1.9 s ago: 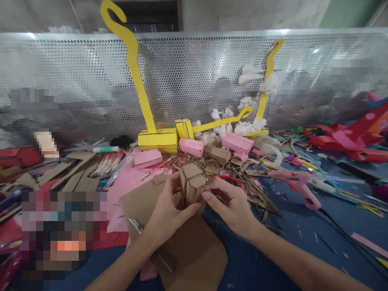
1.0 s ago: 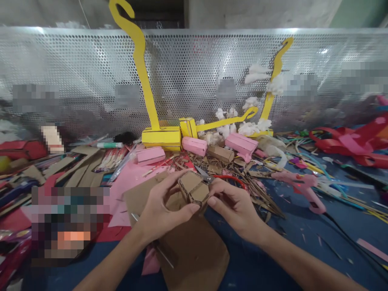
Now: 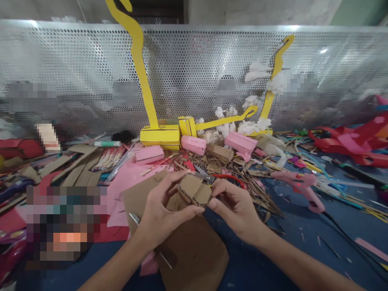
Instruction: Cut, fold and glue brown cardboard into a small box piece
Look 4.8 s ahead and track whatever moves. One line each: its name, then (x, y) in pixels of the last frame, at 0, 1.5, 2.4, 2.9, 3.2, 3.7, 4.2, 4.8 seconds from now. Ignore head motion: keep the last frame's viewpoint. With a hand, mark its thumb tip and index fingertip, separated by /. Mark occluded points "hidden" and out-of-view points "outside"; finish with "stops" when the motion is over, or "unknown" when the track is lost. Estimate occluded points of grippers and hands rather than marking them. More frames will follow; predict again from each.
small brown cardboard box: (195, 191) (187, 178) (183, 180) (188, 175) (189, 180) (191, 180) stops
left hand: (199, 209)/(189, 174) (182, 177)/(181, 173) (199, 193)/(183, 171) (189, 183)/(187, 176) (191, 183)/(194, 178) (191, 183)/(198, 181) (192, 184)/(196, 178) (194, 186)/(196, 177)
right hand: (209, 200)/(212, 203) (201, 197)/(200, 178) (207, 200)/(207, 188) (206, 201)/(203, 188) (204, 206)/(199, 191) (215, 186)/(214, 196) (204, 198)/(201, 200) (207, 199)/(209, 209)

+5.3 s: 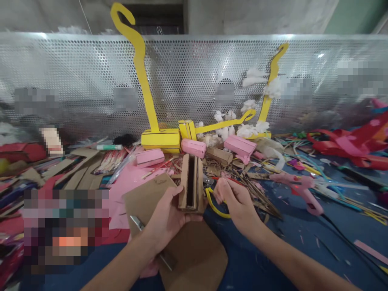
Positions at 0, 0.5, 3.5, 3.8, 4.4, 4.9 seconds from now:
small brown cardboard box: (192, 184) (163, 166) (143, 166) (144, 166) (154, 164) (181, 177)
small cardboard strip: hidden (202, 203) (200, 205) (202, 208) (200, 192) (200, 192)
left hand: (185, 186)/(199, 186) (159, 170)/(167, 166) (139, 168)/(143, 167) (139, 166)/(142, 165) (151, 166)/(158, 165) (181, 186)/(185, 171)
right hand: (221, 179)/(222, 200) (227, 172)/(227, 173) (205, 201)/(196, 203) (203, 213)/(204, 211) (204, 188)/(200, 189) (204, 183)/(208, 193)

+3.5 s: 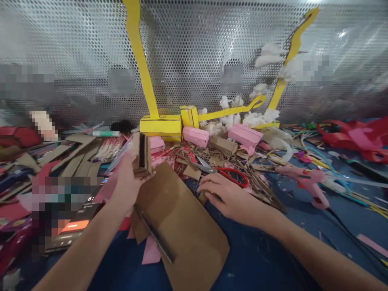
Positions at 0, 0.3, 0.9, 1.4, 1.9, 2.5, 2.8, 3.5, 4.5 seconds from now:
small brown cardboard box: (142, 155) (142, 155) (153, 154) (183, 168) (197, 181) (162, 155) (144, 147) (130, 140) (180, 176)
large brown cardboard sheet: (180, 225) (180, 225) (180, 225) (180, 225) (180, 225) (180, 225) (180, 225) (181, 218) (210, 144)
small cardboard strip: (202, 197) (204, 199) (202, 183) (204, 186) (204, 185) (217, 163) hidden hidden hidden
slim metal utility knife: (156, 237) (156, 237) (156, 237) (156, 237) (156, 237) (156, 237) (156, 237) (199, 201) hidden
left hand: (137, 157)/(142, 156) (138, 155)/(141, 154) (150, 156)/(158, 154) (184, 179)/(187, 162) (196, 193)/(198, 171) (165, 161)/(163, 153) (146, 153)/(145, 146) (131, 149)/(130, 138) (174, 179)/(182, 161)
right hand: (208, 193)/(198, 195) (204, 204)/(206, 202) (207, 179)/(203, 180) (209, 177)/(212, 186) (210, 177)/(211, 183) (222, 162)/(223, 158) (190, 211)/(185, 206) (194, 202)/(196, 194) (238, 145)/(233, 144)

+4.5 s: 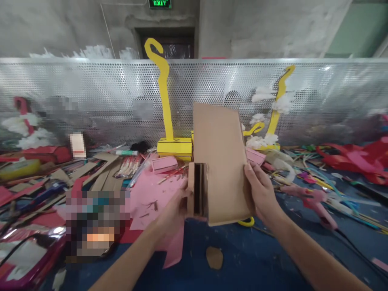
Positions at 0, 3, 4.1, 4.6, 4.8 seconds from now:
small brown cardboard box: (197, 191) (169, 184) (155, 187) stops
large brown cardboard sheet: (221, 164) (202, 234) (218, 246) (201, 240) (202, 244)
slim metal utility knife: hidden (224, 187) hidden (218, 211) (218, 213)
left hand: (193, 193)/(198, 178) (183, 191)/(177, 179) (191, 201)/(188, 187) (177, 201)/(181, 187) (179, 205)/(183, 191)
right hand: (244, 165)/(240, 164) (225, 190)/(224, 196) (231, 228)/(224, 230) (224, 217)/(228, 226) (226, 216)/(228, 220)

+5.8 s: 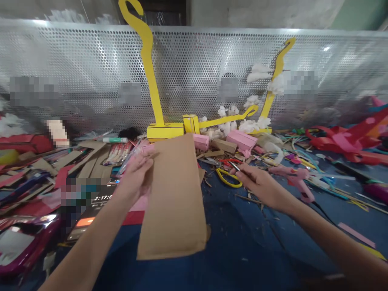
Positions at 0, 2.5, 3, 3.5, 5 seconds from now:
large brown cardboard sheet: (174, 198) hidden (264, 232) (225, 179) hidden
red and yellow handled scissors: (223, 170) (231, 162) (159, 112) (133, 165) (139, 172)
left hand: (156, 160)/(156, 152) (234, 163)/(237, 160) (176, 96)/(179, 96) (147, 156)/(152, 149) (148, 167)/(152, 162)

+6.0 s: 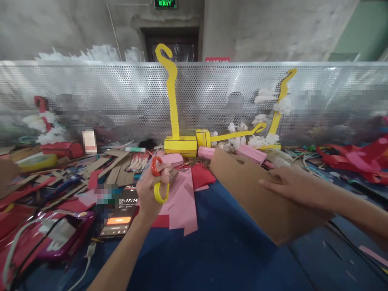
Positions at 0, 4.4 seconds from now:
red and yellow handled scissors: (161, 178) (193, 206)
left hand: (165, 171)/(170, 171) (196, 216)/(203, 216)

